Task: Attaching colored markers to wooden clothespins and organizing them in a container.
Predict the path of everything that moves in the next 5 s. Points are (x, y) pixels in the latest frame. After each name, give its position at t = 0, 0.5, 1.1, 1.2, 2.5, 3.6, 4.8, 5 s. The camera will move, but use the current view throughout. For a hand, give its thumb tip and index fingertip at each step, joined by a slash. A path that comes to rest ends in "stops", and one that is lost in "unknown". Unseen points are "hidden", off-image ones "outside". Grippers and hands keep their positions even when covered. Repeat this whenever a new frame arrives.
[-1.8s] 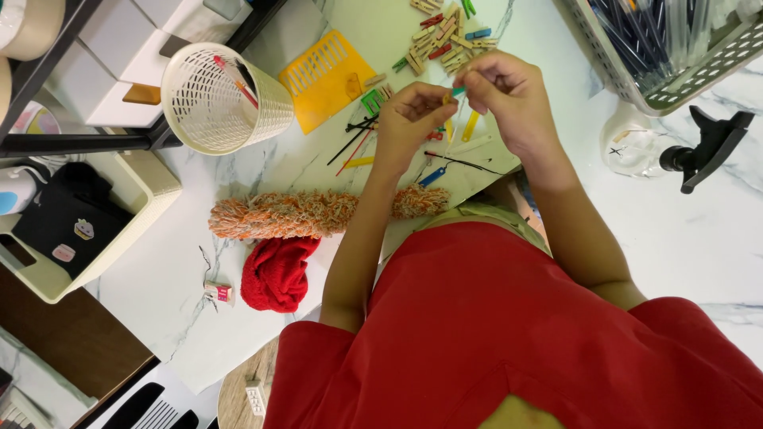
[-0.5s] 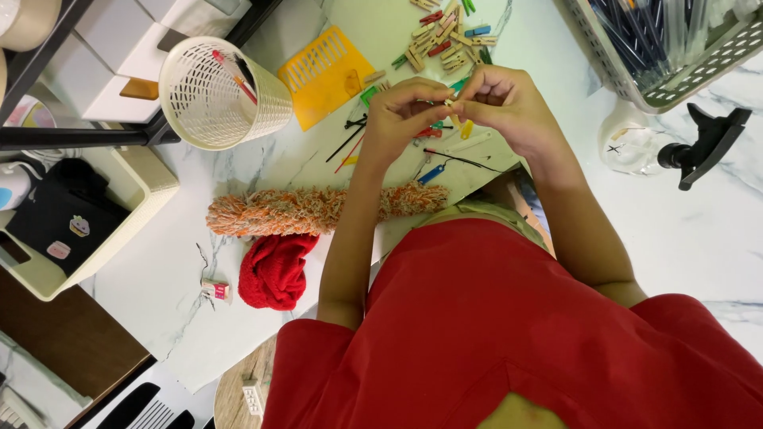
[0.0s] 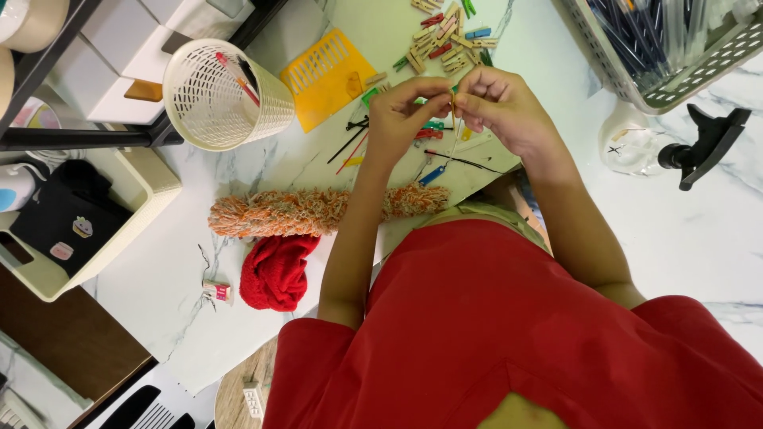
yellow plastic paper fastener: (453, 110) (458, 111) (444, 83) (445, 83) (447, 84) (428, 77) (431, 92) (430, 105)
left hand: (443, 98)/(448, 81) (446, 101)/(445, 91) (427, 79)/(425, 73) (433, 81)/(431, 76) (427, 70)/(425, 73) (419, 63)/(416, 72) (434, 105)/(433, 83) (439, 119)/(442, 98)
right hand: (460, 99)/(462, 100) (459, 98)/(456, 97) (446, 91)/(452, 79) (444, 92)/(447, 74) (454, 97)/(446, 68) (459, 109)/(454, 102) (459, 106)/(454, 96) (459, 114)/(457, 106)

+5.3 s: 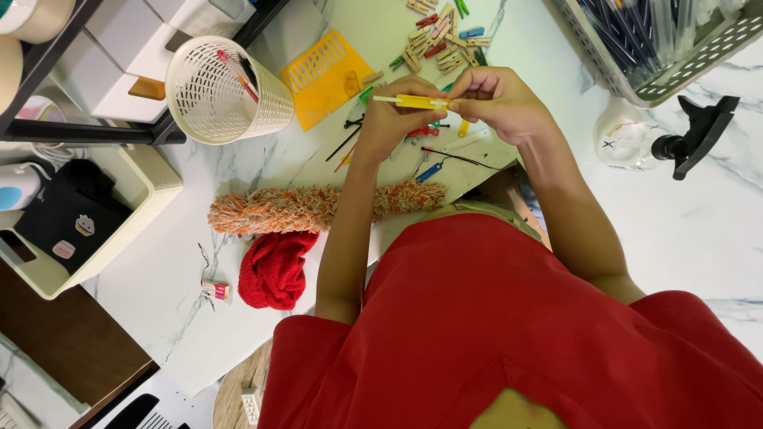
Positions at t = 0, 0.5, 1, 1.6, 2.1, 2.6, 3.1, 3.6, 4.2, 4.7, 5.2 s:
yellow plastic paper fastener: (421, 102) (435, 74) (432, 75) (439, 84) (434, 78) (434, 76) (431, 68) (453, 78) (450, 70) (458, 77) (426, 64)
left hand: (442, 115)/(441, 96) (416, 71)/(416, 64) (411, 75)/(397, 55) (413, 72)/(405, 72) (403, 66)/(395, 66) (404, 67)/(396, 65) (398, 62)/(394, 71) (426, 80)/(416, 84) (414, 74)/(425, 63) (434, 75)/(429, 62) (430, 68)/(415, 52)
right hand: (454, 109)/(451, 100) (460, 89)/(461, 71) (440, 87)/(440, 68) (443, 99)/(441, 72) (463, 91)/(460, 77) (466, 85)/(464, 74) (460, 73)/(462, 63) (439, 76)/(445, 72) (447, 68)/(452, 63) (441, 75)/(445, 68) (438, 80)/(434, 66)

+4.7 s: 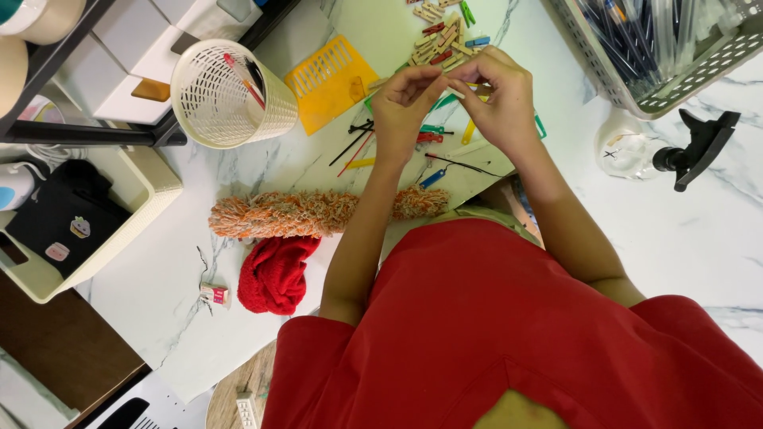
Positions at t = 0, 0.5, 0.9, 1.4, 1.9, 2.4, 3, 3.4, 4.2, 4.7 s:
yellow plastic paper fastener: (466, 85) (435, 72) (448, 77) (437, 74) (440, 71) (437, 68) (439, 72) (444, 74) (447, 74) (436, 66)
left hand: (442, 83)/(437, 69) (439, 76)/(424, 59) (440, 79)/(435, 68) (419, 65)/(415, 61) (436, 73)/(428, 57) (437, 78)/(425, 42) (443, 80)/(434, 54) (444, 82)/(438, 49) (447, 83)/(441, 57) (430, 65)/(422, 48)

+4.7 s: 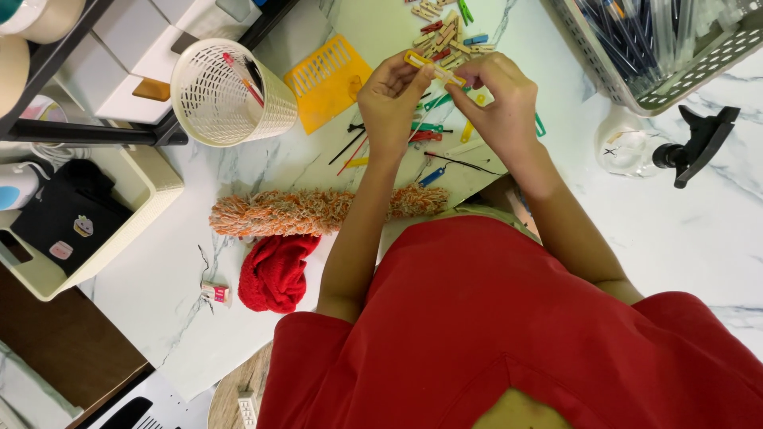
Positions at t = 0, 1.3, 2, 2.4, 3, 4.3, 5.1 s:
yellow plastic paper fastener: (434, 69) (455, 83) (499, 83) (558, 81) (564, 85) (532, 87) (561, 81)
left hand: (429, 68)/(420, 51) (452, 84)/(446, 71) (486, 85)/(483, 75) (504, 88)/(504, 71) (470, 103)/(475, 95) (520, 95)/(517, 94) (515, 83)/(516, 68)
right hand: (452, 84)/(463, 74) (461, 92)/(468, 81) (494, 101)/(501, 84) (552, 108)/(564, 92) (554, 106)/(569, 82) (523, 104)/(531, 102) (546, 104)/(559, 96)

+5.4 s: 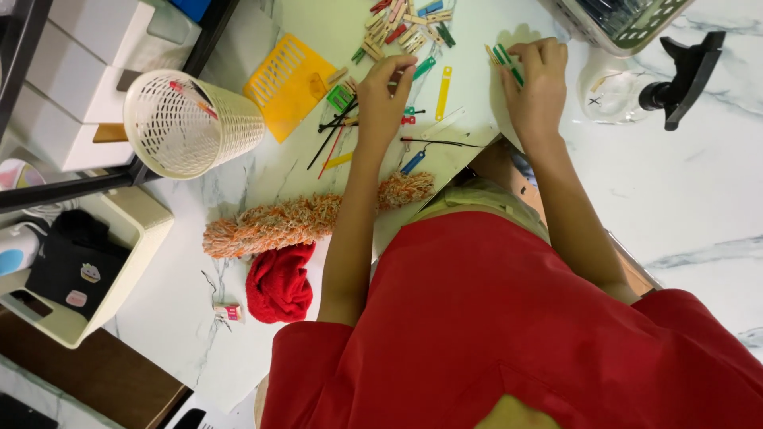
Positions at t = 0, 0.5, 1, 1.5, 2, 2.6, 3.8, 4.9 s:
yellow plastic paper fastener: (495, 60) (457, 85) stops
green plastic fastener bar: (382, 114) (382, 114) (382, 114) (382, 114) (382, 114) (387, 119) (359, 121) (370, 100)
white plastic fastener prong strip: (378, 113) (366, 95) (354, 74) (403, 44) (426, 51) (419, 72) (402, 86) (392, 98)
left hand: (411, 69)/(415, 60) (368, 119)/(363, 112) (348, 109)/(343, 106) (387, 111)/(385, 95) (385, 93)/(380, 79) (383, 125)/(382, 116) (371, 104)/(366, 98) (358, 97)/(355, 87)
right hand: (503, 71)/(512, 51) (404, 97)/(396, 81) (370, 100)/(367, 91) (409, 57)/(402, 68) (438, 62)/(433, 66) (426, 77)/(421, 76) (404, 83)/(400, 78) (392, 94)/(392, 104)

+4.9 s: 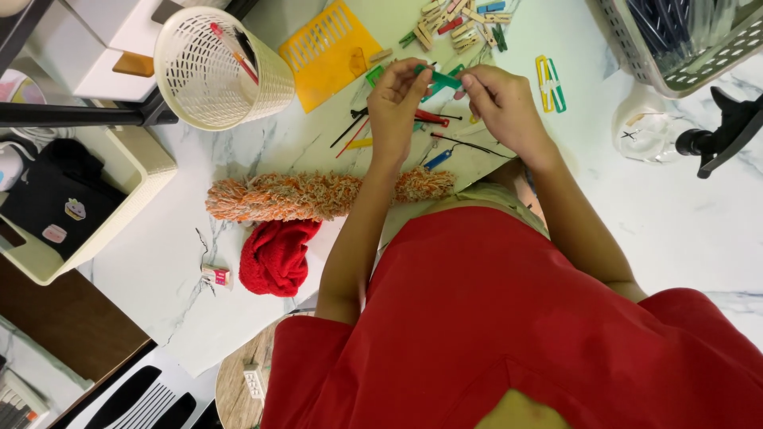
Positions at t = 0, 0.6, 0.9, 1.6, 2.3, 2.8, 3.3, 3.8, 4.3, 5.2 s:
green plastic fastener bar: (442, 79) (457, 92) (455, 92) (449, 88) (453, 100) (450, 107) (463, 109) (446, 84) (435, 67) (433, 70)
white plastic fastener prong strip: (459, 83) (467, 112) (465, 111) (462, 110) (463, 123) (457, 128) (472, 125) (458, 96) (440, 71) (436, 72)
left hand: (426, 75)/(424, 63) (447, 84)/(452, 61) (444, 82)/(441, 53) (436, 77)/(434, 63) (440, 72)/(440, 59) (437, 71)/(439, 59) (441, 63)/(442, 58) (428, 61)/(430, 56) (441, 73)/(434, 56) (438, 71)/(432, 54)
right hand: (463, 78)/(458, 89) (462, 86)/(460, 79) (460, 87)/(456, 78) (449, 89)/(443, 70) (449, 83)/(443, 65) (451, 88)/(452, 75) (461, 92)/(463, 80) (460, 83)/(454, 77) (461, 90)/(457, 78) (461, 102)/(461, 94)

